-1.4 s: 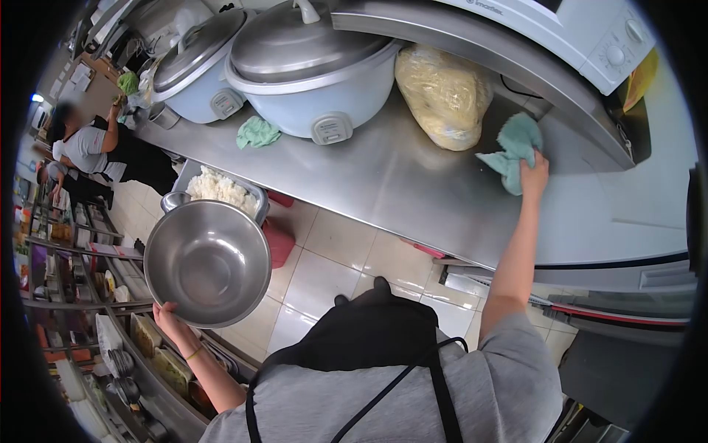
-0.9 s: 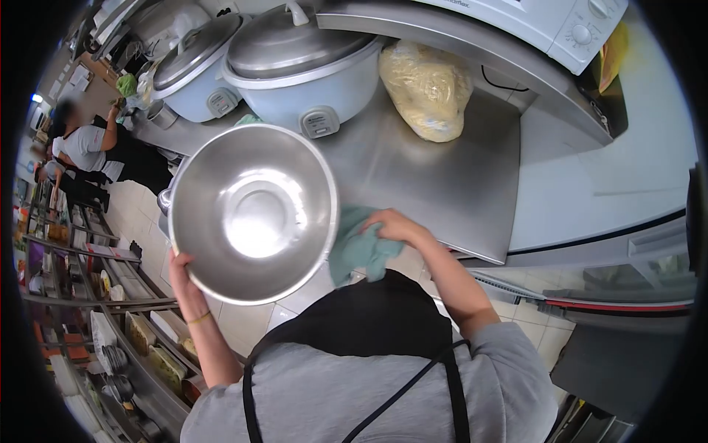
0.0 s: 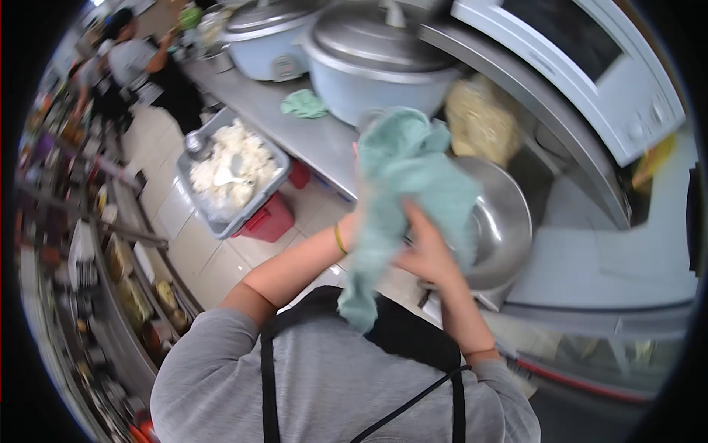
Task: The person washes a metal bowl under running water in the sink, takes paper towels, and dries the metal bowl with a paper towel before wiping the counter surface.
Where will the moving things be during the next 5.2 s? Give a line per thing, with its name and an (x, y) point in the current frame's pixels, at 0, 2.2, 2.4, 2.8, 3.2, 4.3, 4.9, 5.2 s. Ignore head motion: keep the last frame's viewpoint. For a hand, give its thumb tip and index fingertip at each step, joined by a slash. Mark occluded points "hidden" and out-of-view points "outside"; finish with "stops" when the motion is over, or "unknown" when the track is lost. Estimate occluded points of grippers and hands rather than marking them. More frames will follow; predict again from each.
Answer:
right hand: (398, 243)/(415, 199) (108, 296)/(105, 292) (105, 277)/(103, 272) (101, 236)/(100, 229) (104, 177)/(106, 171) (116, 115)/(118, 112) (72, 124)/(71, 124) (66, 110)/(65, 110)

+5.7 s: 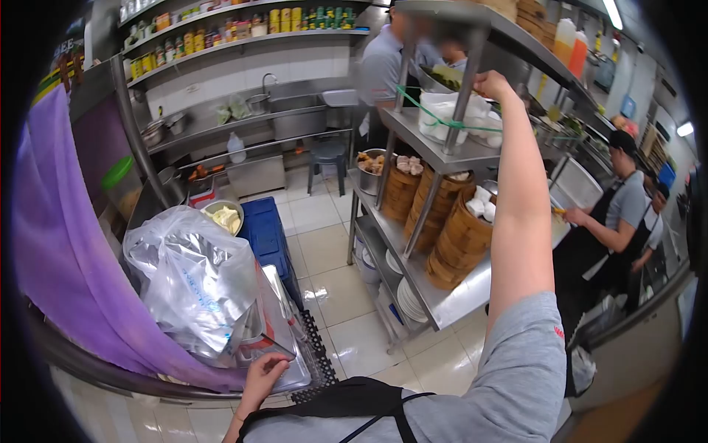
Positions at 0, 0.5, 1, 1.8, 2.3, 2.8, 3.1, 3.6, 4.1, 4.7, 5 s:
white paper towel: hidden (455, 82) (497, 87) (466, 86) (290, 236) hidden hidden hidden hidden hidden hidden
left hand: (286, 365)/(289, 363) (298, 377)/(298, 373) (319, 377)/(319, 374) (314, 392)/(313, 389) (260, 413)/(255, 402) unknown
right hand: (478, 88)/(476, 83) (475, 77)/(475, 76) (519, 95)/(513, 89) (483, 75)/(491, 72) (365, 295)/(368, 274) unknown

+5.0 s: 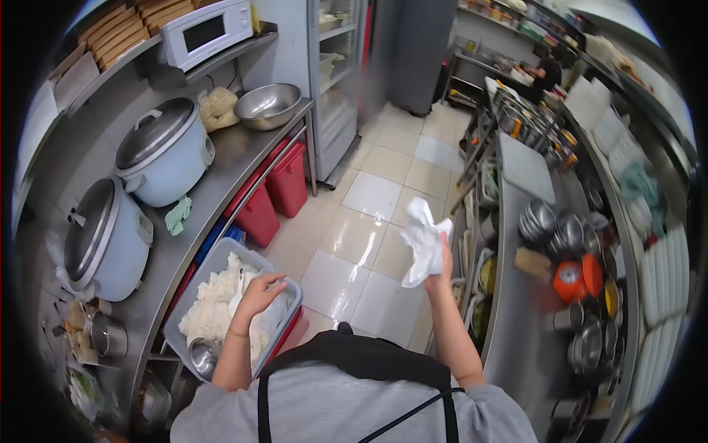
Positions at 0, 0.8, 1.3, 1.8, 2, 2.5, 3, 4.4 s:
large steel mixing bowl: (268, 106) (268, 106) (264, 107) (267, 97) (265, 89) (265, 83) stops
white paper towel: (425, 243) (380, 69) (282, 79) (267, 96) (265, 90) (256, 102) (272, 72) (282, 73)
left hand: (287, 285)/(286, 276) (285, 131)/(283, 131) (243, 110)/(238, 116) (241, 106)/(240, 104) (242, 96)/(241, 94) (241, 87)/(240, 86) (248, 78)/(248, 76) (247, 80)/(247, 76)
right hand: (443, 234)/(430, 228) (377, 77)/(378, 77) (277, 89)/(277, 80) (260, 105)/(263, 96) (255, 97)/(259, 89) (263, 105)/(255, 104) (273, 85)/(263, 77) (285, 79)/(276, 74)

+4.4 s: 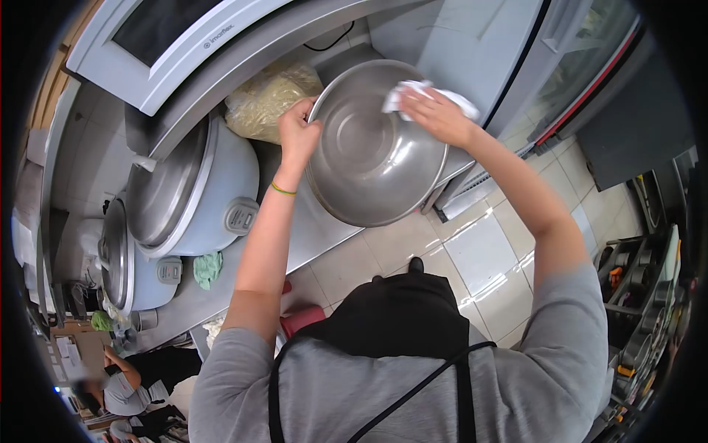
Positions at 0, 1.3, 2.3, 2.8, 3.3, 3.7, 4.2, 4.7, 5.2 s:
large steel mixing bowl: (375, 143) (358, 144) (398, 151) (383, 117) (411, 120) (425, 147) (399, 129) (335, 166) (218, 305)
white paper towel: (426, 101) (382, 211) (450, 122) (405, 201) (434, 158) (477, 102) (434, 189) (453, 131) (270, 201)
left hand: (313, 123)/(318, 108) (292, 142)/(286, 145) (356, 135)/(343, 157) (304, 146)/(325, 149) (414, 155)/(403, 163) (406, 180)/(390, 187) (411, 187)/(400, 186) (246, 198)/(251, 179) (189, 376)/(187, 361)
right hand: (426, 118)/(409, 101) (354, 232)/(353, 209) (429, 130)/(428, 111) (442, 156)/(423, 146) (418, 192)/(439, 157) (479, 106)/(456, 103) (437, 155)/(415, 154) (442, 132)/(447, 123) (269, 230)/(267, 203)

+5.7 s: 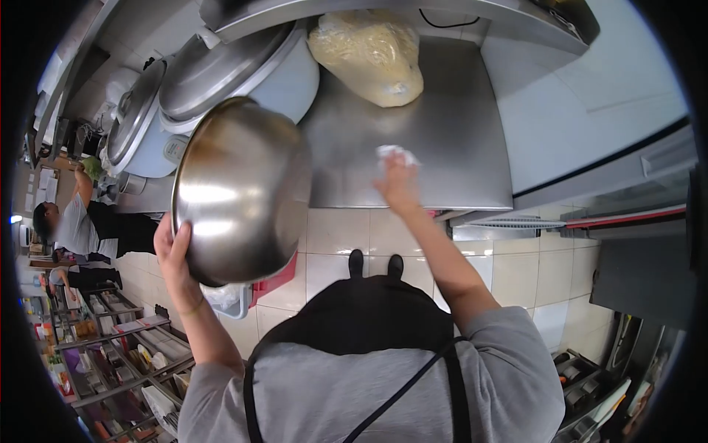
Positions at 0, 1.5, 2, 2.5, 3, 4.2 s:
large steel mixing bowl: (241, 192) (453, 145) stops
white paper towel: (396, 157) (304, 167) (169, 181) (270, 179) (458, 331) outside
small light green rag: (215, 164) (215, 164) (152, 229) (171, 176) (195, 215) hidden
left hand: (188, 226)/(190, 208) (217, 166)/(215, 165) (150, 232)/(146, 230) (170, 184)/(166, 180) (298, 219)/(293, 203) (513, 351)/(514, 342)
right hand: (375, 181)/(389, 154) (291, 198)/(302, 165) (168, 208)/(170, 182) (276, 213)/(264, 183) (469, 336)/(472, 315) outside

